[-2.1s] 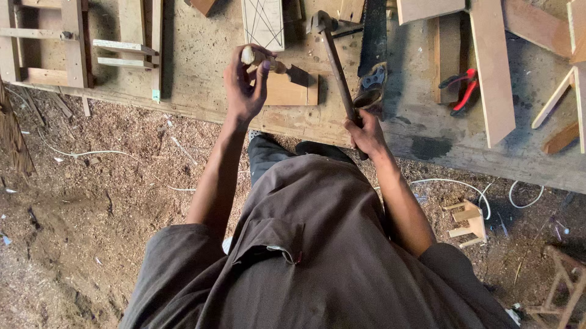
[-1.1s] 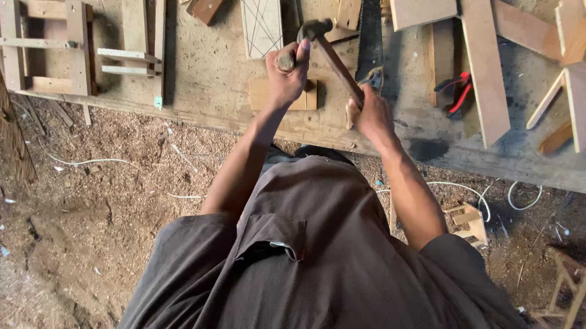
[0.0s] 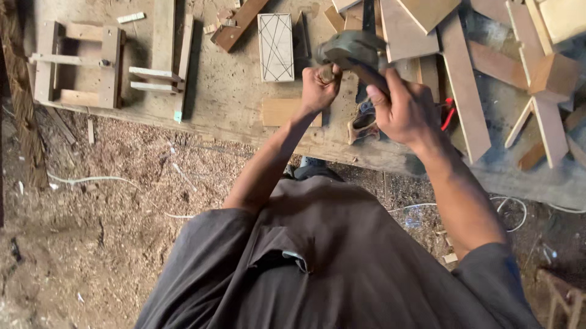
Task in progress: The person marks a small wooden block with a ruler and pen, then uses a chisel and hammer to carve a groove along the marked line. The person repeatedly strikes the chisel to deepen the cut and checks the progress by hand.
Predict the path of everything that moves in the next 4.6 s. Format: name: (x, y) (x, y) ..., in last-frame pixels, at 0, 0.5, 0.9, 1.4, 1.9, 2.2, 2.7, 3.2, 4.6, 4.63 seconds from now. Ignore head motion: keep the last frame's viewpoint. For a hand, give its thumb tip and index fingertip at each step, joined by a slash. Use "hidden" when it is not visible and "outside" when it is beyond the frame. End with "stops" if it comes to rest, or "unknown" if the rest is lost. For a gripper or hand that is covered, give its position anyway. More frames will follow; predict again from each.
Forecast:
wooden-handled chisel: (324, 77) (315, 68) (319, 69) (323, 66) (324, 61) (324, 61) (321, 82) (336, 81) stops
claw hammer: (383, 87) (404, 70) (382, 83) (377, 86) (375, 76) (376, 76) (349, 57) (372, 48) stops
left hand: (339, 65)/(327, 85) (331, 52)/(325, 71) (332, 55)/(324, 70) (343, 59)/(331, 70) (347, 56)/(334, 69) (349, 57)/(336, 67) (339, 95)/(329, 59) (309, 121)/(300, 87) stops
right hand: (368, 89)/(375, 81) (393, 75)/(400, 79) (367, 81)/(377, 71) (361, 77)/(368, 64) (365, 73)/(370, 60) (361, 73)/(372, 66) (317, 58)/(329, 48) (354, 50)/(362, 42) (358, 52)/(365, 46) (358, 52)/(365, 46)

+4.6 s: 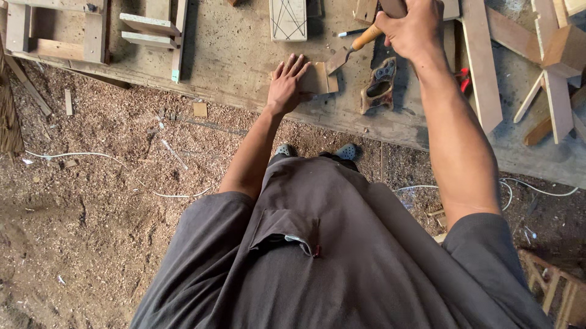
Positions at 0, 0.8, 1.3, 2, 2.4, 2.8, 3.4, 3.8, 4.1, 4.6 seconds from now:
wooden-handled chisel: (353, 47) (354, 47) (351, 48) (349, 50) (358, 41) (359, 27) (352, 28) (352, 29) stops
claw hammer: (396, 12) (397, 11) (393, 10) (378, 18) (373, 16) (394, 23) (415, 48) (432, 44) (427, 44) (505, 43)
left hand: (313, 99)/(308, 60) (313, 98)/(309, 58) (314, 99)/(307, 59) (333, 83)/(319, 40) (375, 49)/(378, 21) (374, 34)/(365, 38) (371, 26)/(357, 40) (371, 26)/(352, 40) (372, 25)/(352, 37) (369, 31)/(354, 43)
right hand: (378, 13)/(386, 8) (379, 13)/(385, 4) (377, 16)/(385, 18) (364, 22)/(373, 18) (347, 28)/(373, 1) (371, 12)/(387, 10) (399, 45)/(414, 58) (421, 37)/(430, 53) (418, 37)/(425, 39) (494, 11)/(481, 22)

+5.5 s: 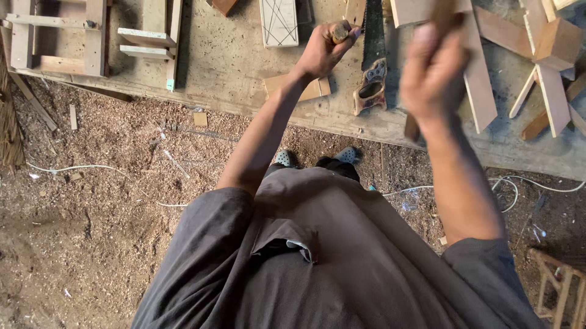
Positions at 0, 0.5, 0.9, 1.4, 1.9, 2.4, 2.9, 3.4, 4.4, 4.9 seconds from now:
wooden-handled chisel: (338, 35) (335, 37) (336, 40) (330, 50) (335, 54) (336, 57) (300, 52) (260, 74) (348, 53) (348, 58)
claw hammer: (438, 46) (467, 32) (387, 64) (364, 65) (366, 66) (368, 70) (320, 56) (274, 71) (378, 64) (379, 65)
left hand: (357, 32)/(344, 46) (355, 35)/(340, 47) (353, 41)/(347, 46) (342, 70)/(332, 30) (305, 104)/(299, 69) (304, 105)/(297, 74) (304, 107)/(297, 73) (302, 98)/(298, 79) (307, 102)/(298, 71) (307, 104)/(299, 69)
right hand: (422, 24)/(422, 31) (450, 18)/(447, 24) (372, 59)/(385, 57) (335, 44)/(339, 45) (335, 48)/(341, 45) (338, 50)/(343, 50) (295, 59)/(307, 58) (261, 79)/(272, 74) (353, 41)/(357, 42) (350, 52)/(352, 54)

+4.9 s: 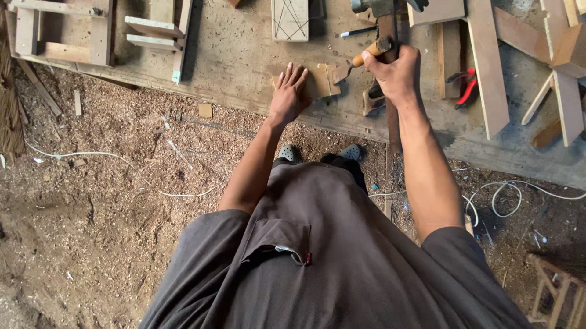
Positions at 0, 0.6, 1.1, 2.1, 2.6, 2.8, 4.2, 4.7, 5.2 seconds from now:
claw hammer: (391, 69) (388, 68) (388, 67) (387, 66) (391, 66) (392, 68) (382, 64) (380, 64) (374, 64)
left hand: (311, 102)/(305, 66) (310, 102)/(304, 66) (311, 101)/(304, 66) (309, 101)/(305, 66) (309, 101)/(305, 66) (309, 100)/(305, 65) (308, 100)/(304, 65) (312, 85)/(302, 58) (364, 61)/(356, 35)
right hand: (361, 54)/(364, 56) (359, 55)/(362, 58) (359, 54)/(360, 57) (359, 54)/(364, 55) (364, 55)/(367, 57) (365, 55)/(369, 57) (353, 55)/(357, 57) stops

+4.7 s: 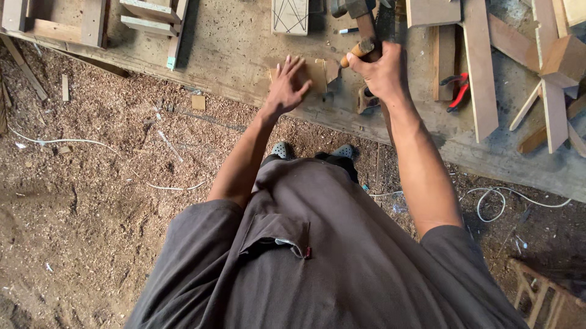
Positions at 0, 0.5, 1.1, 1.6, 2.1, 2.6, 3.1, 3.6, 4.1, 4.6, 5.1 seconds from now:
wooden-handled chisel: (347, 61) (357, 52) (351, 50) (352, 48) (350, 51) (351, 51) (349, 50) (350, 51) (346, 54) (342, 57) (316, 72)
claw hammer: (378, 64) (373, 65) (411, 63) (414, 85) (469, 61) (465, 62) (420, 82) (406, 84) (486, 60) (403, 88) (391, 111)
left hand: (311, 84)/(302, 57) (363, 60)/(356, 34) (354, 61)/(353, 36) (356, 59)/(358, 37) (354, 59)/(354, 41) (352, 61)/(355, 43) (351, 62)/(356, 43) (352, 61)/(357, 46) (352, 63)/(352, 45) (348, 66)/(348, 51) (315, 78)/(314, 62)
right hand: (348, 58)/(354, 58) (351, 58)/(353, 55) (393, 43)/(403, 58) (391, 64)/(400, 68) (460, 57)/(465, 42) (457, 55)/(453, 67) (405, 70)/(416, 78) (387, 68)/(398, 80) (472, 54)/(461, 58) (387, 71)/(395, 83) (379, 93)/(387, 108)

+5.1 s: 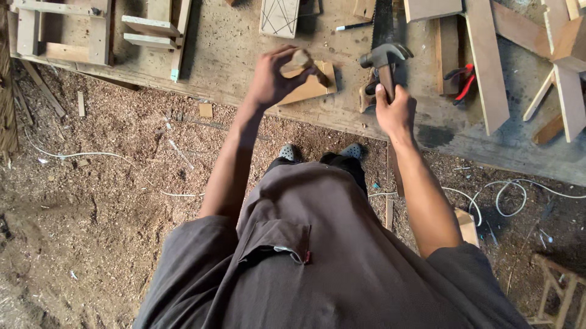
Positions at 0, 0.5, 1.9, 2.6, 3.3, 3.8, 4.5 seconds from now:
wooden-handled chisel: (310, 68) (280, 87) (304, 65) (312, 60) (307, 61) (298, 56) (277, 63)
claw hammer: (391, 102) (392, 123) (389, 129) (387, 121) stops
small flat wooden block: (303, 84) (303, 84) (303, 84) (307, 83) (307, 70) (308, 69) (309, 63)
left hand: (310, 74)/(308, 58) (263, 93)/(261, 80) (302, 60)/(296, 47) (319, 58)/(313, 40) (308, 50)/(303, 36) (299, 30)/(296, 40) (244, 27)/(250, 41)
right hand: (379, 85)/(388, 99) (383, 107)/(389, 118) (381, 116)/(395, 118) (330, 98)/(326, 57) (317, 96)/(334, 55) stops

